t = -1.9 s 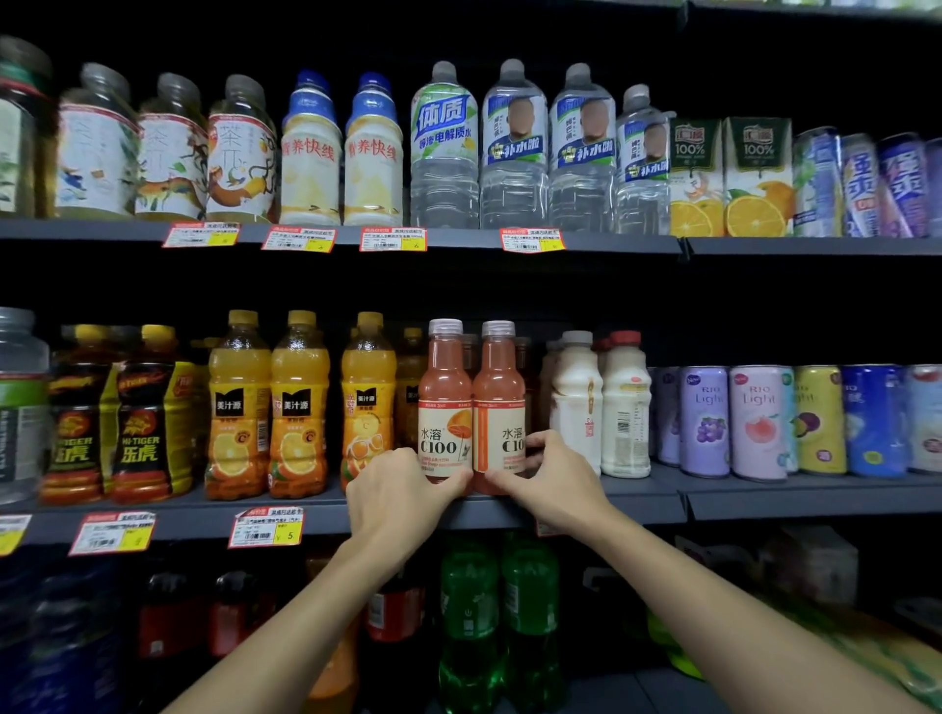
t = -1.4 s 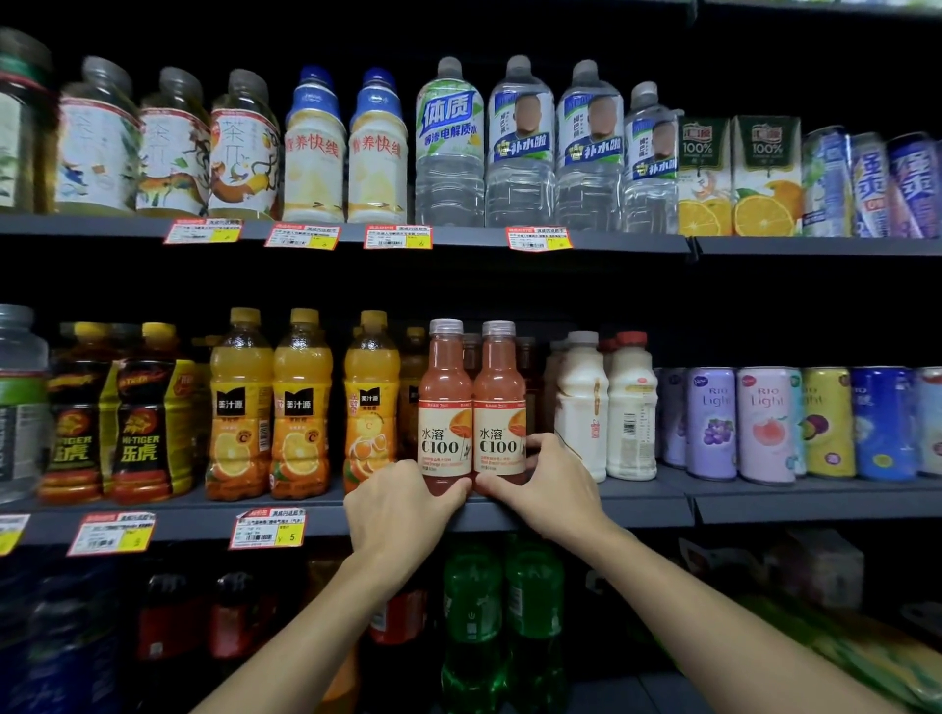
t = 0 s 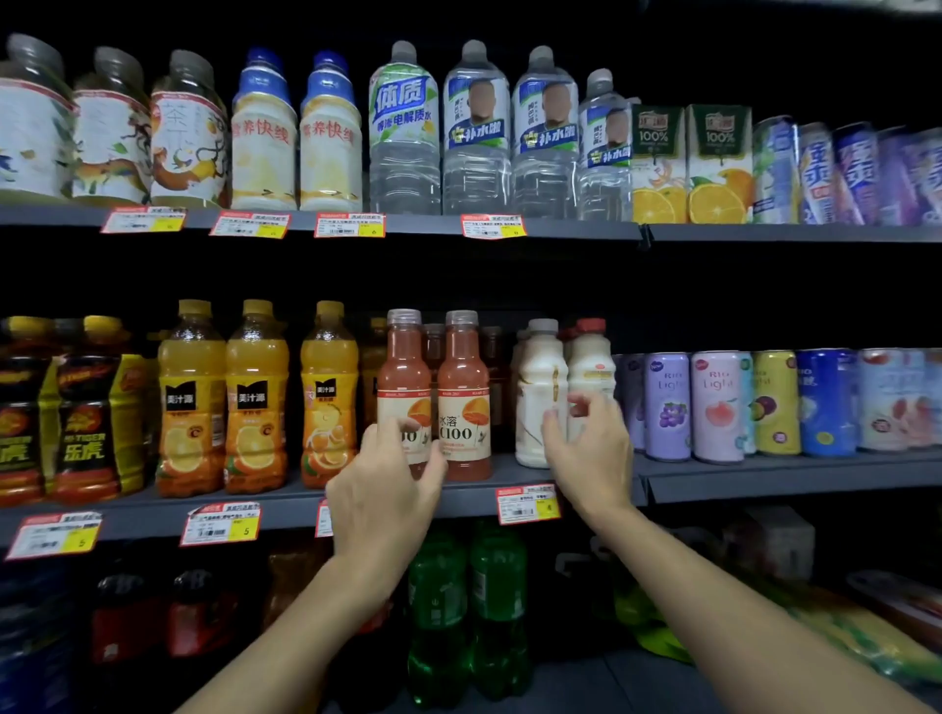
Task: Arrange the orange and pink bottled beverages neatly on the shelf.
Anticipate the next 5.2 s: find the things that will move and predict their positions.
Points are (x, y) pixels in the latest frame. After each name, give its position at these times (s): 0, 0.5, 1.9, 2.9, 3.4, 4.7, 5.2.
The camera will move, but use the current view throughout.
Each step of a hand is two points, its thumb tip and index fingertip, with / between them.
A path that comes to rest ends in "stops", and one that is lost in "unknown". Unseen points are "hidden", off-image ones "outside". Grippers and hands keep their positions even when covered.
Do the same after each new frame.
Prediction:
left hand: (439, 442)/(416, 432) (561, 436)/(521, 423) (568, 449)/(524, 440) (563, 447)/(521, 449) (560, 453)/(519, 448) (549, 452)/(521, 447) (551, 451)/(521, 442)
right hand: (546, 412)/(567, 399) (574, 435)/(605, 436) (592, 443)/(619, 437) (579, 459)/(622, 432) (579, 460)/(613, 427) (579, 464)/(605, 430) (577, 463)/(605, 436)

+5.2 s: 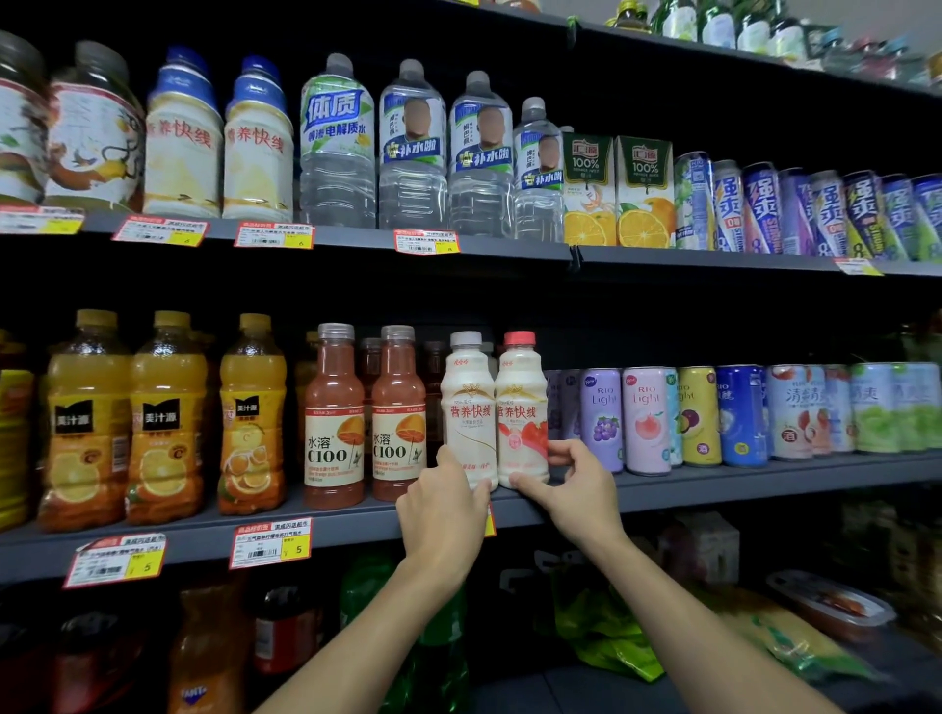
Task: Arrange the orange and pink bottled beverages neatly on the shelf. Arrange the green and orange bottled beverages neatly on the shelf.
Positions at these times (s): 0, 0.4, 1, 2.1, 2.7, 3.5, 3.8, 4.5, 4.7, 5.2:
green Sprite bottle: (368, 601) (368, 601) (368, 601) (372, 618) (376, 622) (379, 625) (376, 628) (377, 634) (380, 628) (381, 638)
green Sprite bottle: (443, 645) (443, 645) (443, 645) (424, 647) (427, 661) (423, 678) (424, 676) (432, 681) (431, 679) (427, 670)
left hand: (485, 467)/(456, 459) (473, 476)/(455, 462) (402, 709)/(361, 671) (397, 709)/outside outside/(334, 710) outside/(346, 693) outside/(354, 691) outside/(346, 704) outside/(349, 701) outside/(371, 705)
right hand: (511, 478)/(540, 451) (514, 477)/(546, 453) (438, 680)/(485, 639) (417, 705)/(473, 665) outside/(477, 676) outside/(493, 673) outside/(483, 684) outside/(479, 678) stops

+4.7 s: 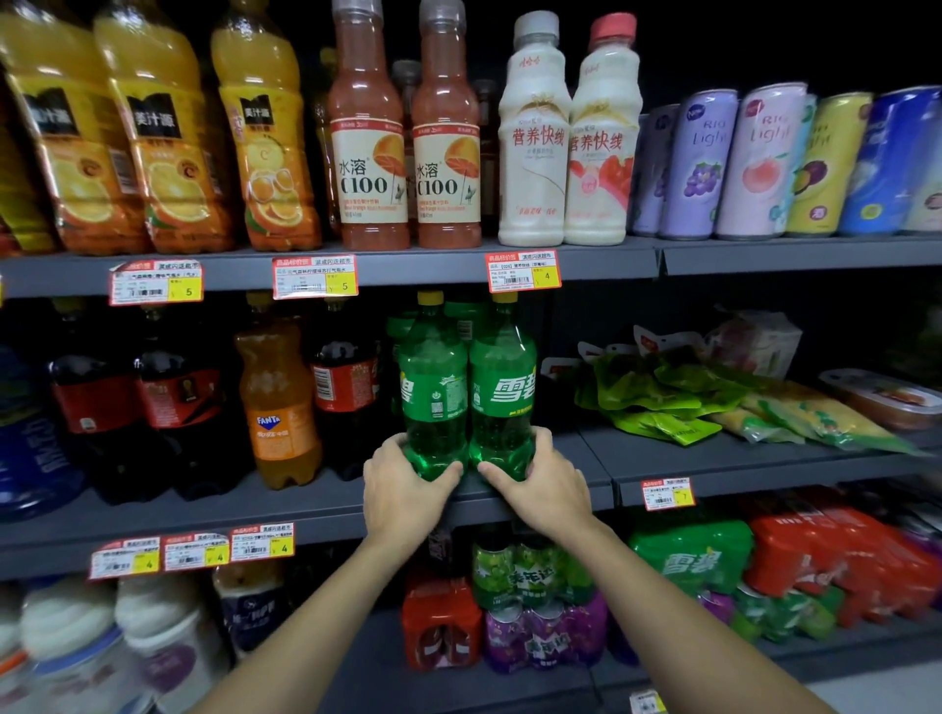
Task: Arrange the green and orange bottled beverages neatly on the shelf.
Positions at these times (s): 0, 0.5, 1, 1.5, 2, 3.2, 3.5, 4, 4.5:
left hand: (457, 461)/(408, 439) (448, 479)/(428, 442) (457, 474)/(424, 432) (457, 474)/(416, 429) (457, 473)/(409, 430) (448, 477)/(408, 430) (453, 479)/(420, 435) (448, 473)/(411, 430) (447, 473)/(409, 432)
right hand: (482, 459)/(526, 430) (483, 457)/(525, 426) (483, 458)/(523, 426) (482, 455)/(519, 422) (483, 456)/(518, 425) (503, 475)/(526, 423) (504, 475)/(529, 422) (486, 464)/(521, 424) (478, 462)/(529, 437)

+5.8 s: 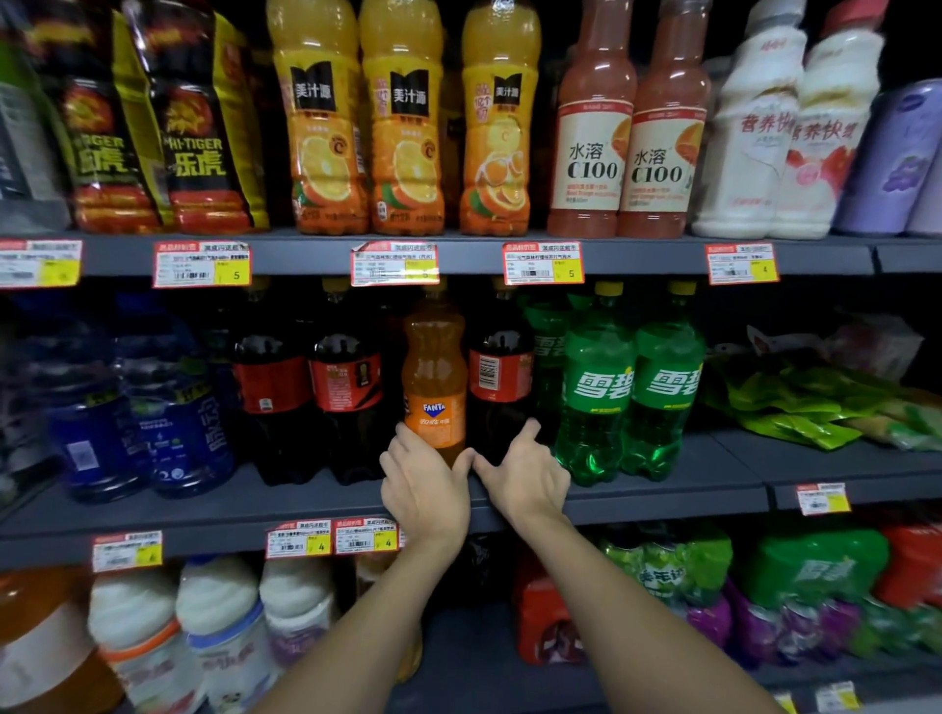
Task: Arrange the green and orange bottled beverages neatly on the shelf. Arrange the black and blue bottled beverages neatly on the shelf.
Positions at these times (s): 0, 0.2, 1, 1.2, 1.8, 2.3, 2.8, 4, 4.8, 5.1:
Coca-Cola bottle with red and white label: (500, 374) (501, 375) (505, 384) (506, 386) (507, 388) (510, 387) (509, 387) (512, 387) stops
left hand: (470, 448)/(400, 429) (464, 450)/(406, 435) (449, 478)/(408, 431) (458, 472)/(403, 434) (461, 475)/(397, 441) (462, 475)/(404, 438) (458, 480)/(408, 431) (462, 482)/(405, 430) (419, 461)/(387, 441) (311, 463)/(271, 449)
right hand: (476, 448)/(531, 429) (481, 451)/(530, 431) (481, 475)/(538, 432) (482, 470)/(539, 447) (470, 469)/(536, 467) (475, 463)/(541, 456) (480, 464)/(540, 450) (498, 476)/(547, 438) (491, 470)/(526, 448) (333, 486)/(367, 459)

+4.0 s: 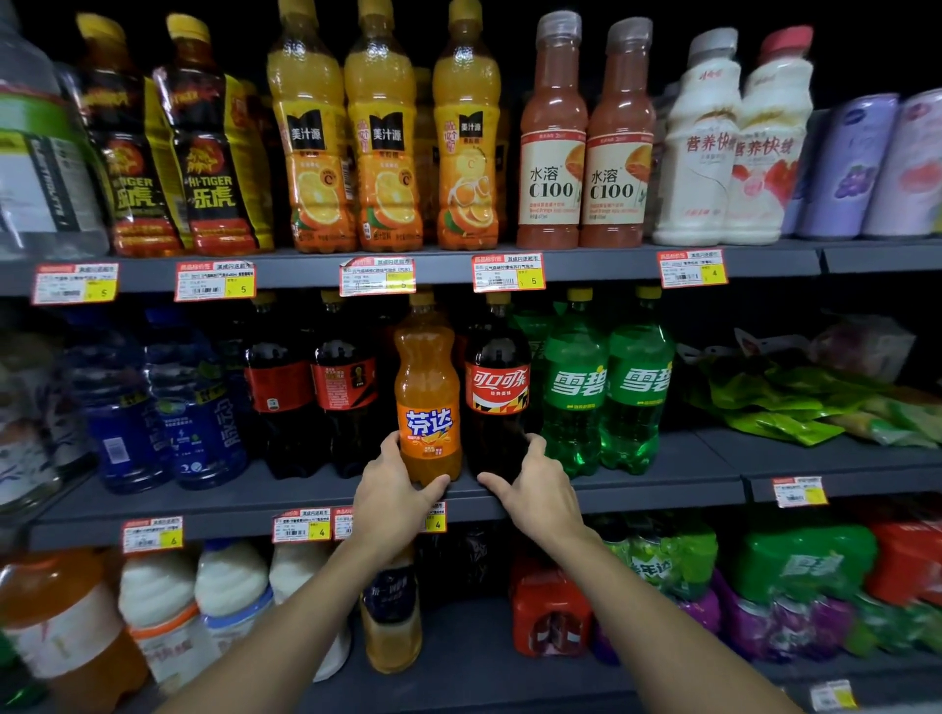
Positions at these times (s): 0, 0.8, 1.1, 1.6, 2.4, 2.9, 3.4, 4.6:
left hand: (449, 474)/(398, 427) (408, 453)/(381, 436) (312, 456)/(278, 444) (313, 451)/(255, 445) (298, 466)/(252, 448) (276, 469)/(242, 449) (293, 465)/(240, 447) (281, 489)/(255, 432)
right hand: (483, 469)/(531, 435) (474, 461)/(506, 441) (330, 475)/(363, 453) (325, 449)/(396, 431) (320, 455)/(387, 434) (322, 457)/(378, 445) (308, 463)/(381, 443) (329, 479)/(393, 442)

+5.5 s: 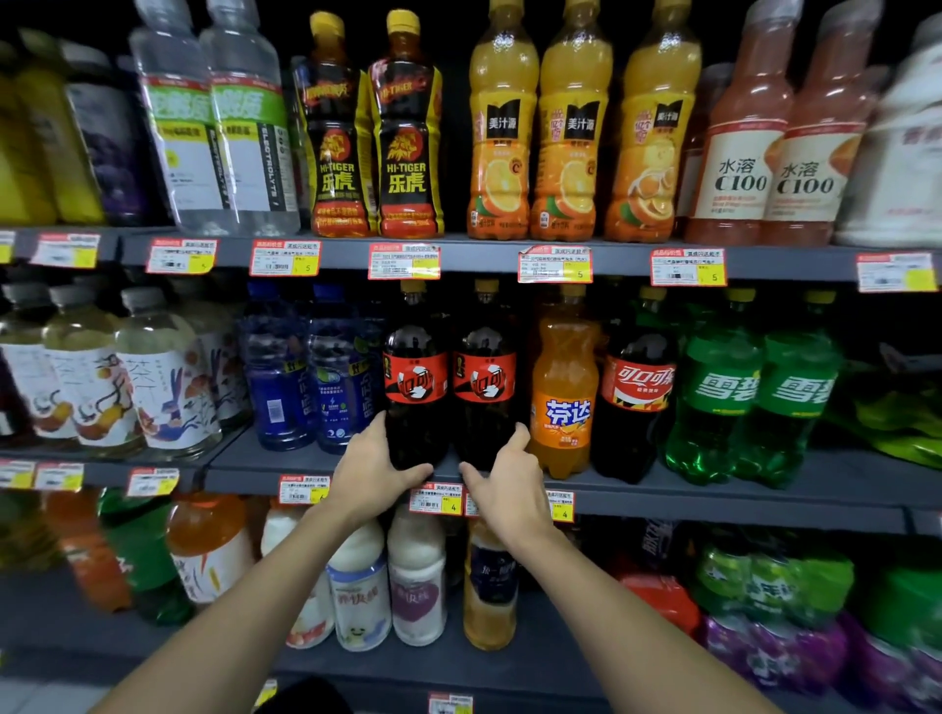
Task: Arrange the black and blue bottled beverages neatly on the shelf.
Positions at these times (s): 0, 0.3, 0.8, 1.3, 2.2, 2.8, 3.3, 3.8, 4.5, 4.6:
blue Mizone lime bottle: (339, 368) (339, 368) (339, 368) (339, 367) (332, 374) (332, 379) stops
left hand: (433, 466)/(407, 421) (378, 402)/(347, 390) (306, 419)/(266, 402) (307, 422)/(252, 409) (280, 436)/(255, 411) (270, 446)/(262, 415) (268, 444)/(259, 419) (266, 445)/(259, 416) (264, 445)/(259, 416) (271, 450)/(259, 416)
right hand: (470, 461)/(519, 425) (448, 451)/(466, 432) (326, 442)/(378, 417) (309, 426)/(375, 418) (294, 435)/(357, 433) (304, 442)/(342, 431) (281, 425)/(364, 409) (299, 441)/(344, 409) (289, 447)/(352, 410) (290, 459)/(349, 410)

